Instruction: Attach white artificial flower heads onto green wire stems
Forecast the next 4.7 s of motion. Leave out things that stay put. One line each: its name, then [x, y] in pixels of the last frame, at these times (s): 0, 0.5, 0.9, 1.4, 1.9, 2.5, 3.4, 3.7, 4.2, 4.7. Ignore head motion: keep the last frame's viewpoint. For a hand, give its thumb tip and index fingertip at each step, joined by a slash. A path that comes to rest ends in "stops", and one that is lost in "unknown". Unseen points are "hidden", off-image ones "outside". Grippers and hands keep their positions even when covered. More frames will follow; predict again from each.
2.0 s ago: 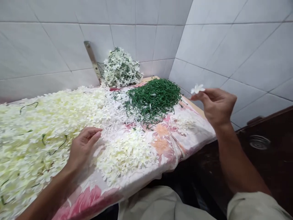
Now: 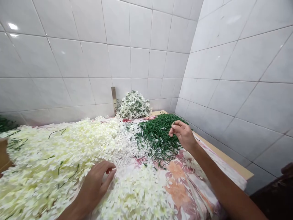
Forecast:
green wire stem: [176, 125] [191, 123] [177, 111] [177, 101] [208, 139] outside outside outside outside outside
white flower head: hidden hidden hidden hidden hidden hidden [200, 196] outside outside outside
left hand: [115, 170]/[114, 171] [111, 164]/[109, 164] [110, 163]/[108, 163] [109, 163]/[108, 163] [99, 158]/[98, 157] [182, 174]/[181, 166] [211, 197]/[193, 190] outside outside outside
right hand: [172, 125]/[173, 127] [192, 116]/[193, 120] [175, 107]/[179, 109] [177, 97]/[181, 99] [213, 133]/[215, 137] outside outside outside outside outside

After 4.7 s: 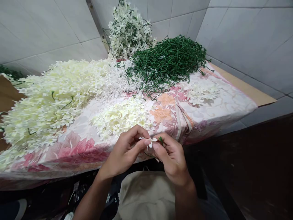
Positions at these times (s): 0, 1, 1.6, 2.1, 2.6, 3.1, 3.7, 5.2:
green wire stem: [161, 143] [158, 170] [153, 169] [151, 167] [149, 164] [146, 163] [145, 162] [199, 148]
white flower head: [151, 142] [139, 136] [141, 137] [148, 140] [150, 141] [148, 143] [146, 139] [189, 131]
left hand: [151, 140]/[150, 140] [140, 137]/[139, 140] [141, 136]/[141, 138] [145, 141]/[143, 144] [144, 144]/[146, 145] [143, 145]/[145, 147] [143, 139]/[142, 142] [181, 106]/[179, 106]
right hand: [155, 142]/[151, 148] [158, 139]/[149, 145] [157, 138]/[154, 149] [153, 141]/[154, 155] [152, 138]/[155, 153] [150, 139]/[154, 154] [152, 135]/[149, 151] [196, 133]/[186, 144]

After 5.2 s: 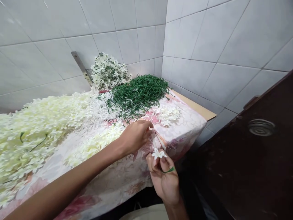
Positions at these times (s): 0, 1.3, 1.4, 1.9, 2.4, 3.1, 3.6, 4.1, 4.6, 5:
green wire stem: [168, 170] [134, 175] [131, 178] [127, 188] [129, 181] [129, 178] [124, 183] [122, 181] [122, 183] [124, 181]
white flower head: [159, 154] [127, 171] [124, 174] [124, 175] [123, 177] hidden hidden hidden hidden hidden
white flower head: [151, 129] [127, 155] [126, 159] [124, 166] [116, 162] [123, 170] [119, 170] [116, 177] [118, 175] [122, 176]
left hand: [152, 131]/[152, 130] [128, 152]/[125, 156] [128, 158]/[125, 162] [129, 174]/[127, 168] [117, 160]/[112, 170] [124, 171]/[121, 175] [118, 169]/[115, 171] [111, 174]/[110, 178] [117, 176]/[115, 179] [118, 178]/[118, 181]
right hand: [162, 156]/[159, 168] [132, 160]/[131, 160] [129, 163]/[128, 164] [125, 173]/[126, 175] [131, 167]/[131, 169] [134, 165]/[141, 161] [116, 182]/[121, 180] [122, 182]/[119, 189] [124, 180]/[127, 197] [125, 176]/[124, 194]

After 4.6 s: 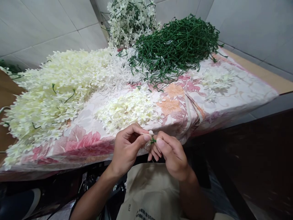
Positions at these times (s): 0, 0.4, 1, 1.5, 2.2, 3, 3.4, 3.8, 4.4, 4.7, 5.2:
green wire stem: [154, 142] [155, 140] [152, 142] [150, 141] [148, 143] [131, 70] [139, 42] outside outside outside outside
white flower head: [150, 134] [154, 135] [148, 134] [148, 137] [146, 136] [124, 60] [133, 38] outside outside outside outside
left hand: [150, 135]/[148, 136] [152, 136]/[154, 139] [148, 138]/[145, 129] [144, 140]/[149, 130] [141, 141]/[153, 126] [123, 67]/[127, 49] [149, 35]/[151, 36] outside/[105, 4] outside outside outside
right hand: [157, 139]/[159, 154] [157, 137]/[155, 151] [155, 136]/[157, 151] [152, 136]/[156, 150] [149, 136]/[153, 149] [134, 67]/[141, 88] [145, 38]/[147, 54] outside/[117, 12] outside outside outside

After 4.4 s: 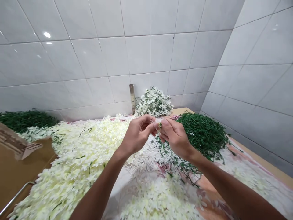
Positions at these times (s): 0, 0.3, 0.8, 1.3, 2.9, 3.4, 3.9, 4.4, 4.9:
left hand: [161, 124]/[158, 126] [160, 124]/[158, 127] [160, 124]/[159, 127] [159, 121]/[157, 124] [184, 122]/[183, 121] [257, 189]/[256, 189] [262, 217]/outside [267, 217]/outside [235, 191]/[247, 205]

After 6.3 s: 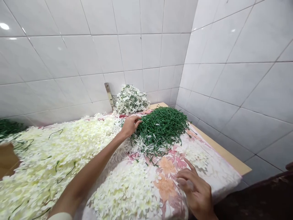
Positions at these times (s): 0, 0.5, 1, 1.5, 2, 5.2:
green wire stem: [140, 120] [131, 108] [135, 122] [138, 125] [146, 180] hidden
left hand: [143, 120]/[142, 120] [133, 98]/[133, 102] [133, 105]/[133, 111] [128, 107]/[133, 113] [128, 109]/[130, 112] unknown
right hand: [180, 177]/[179, 181] [185, 174]/[183, 180] [186, 171]/[183, 179] [143, 156]/[145, 143] [145, 147]/[144, 153] unknown

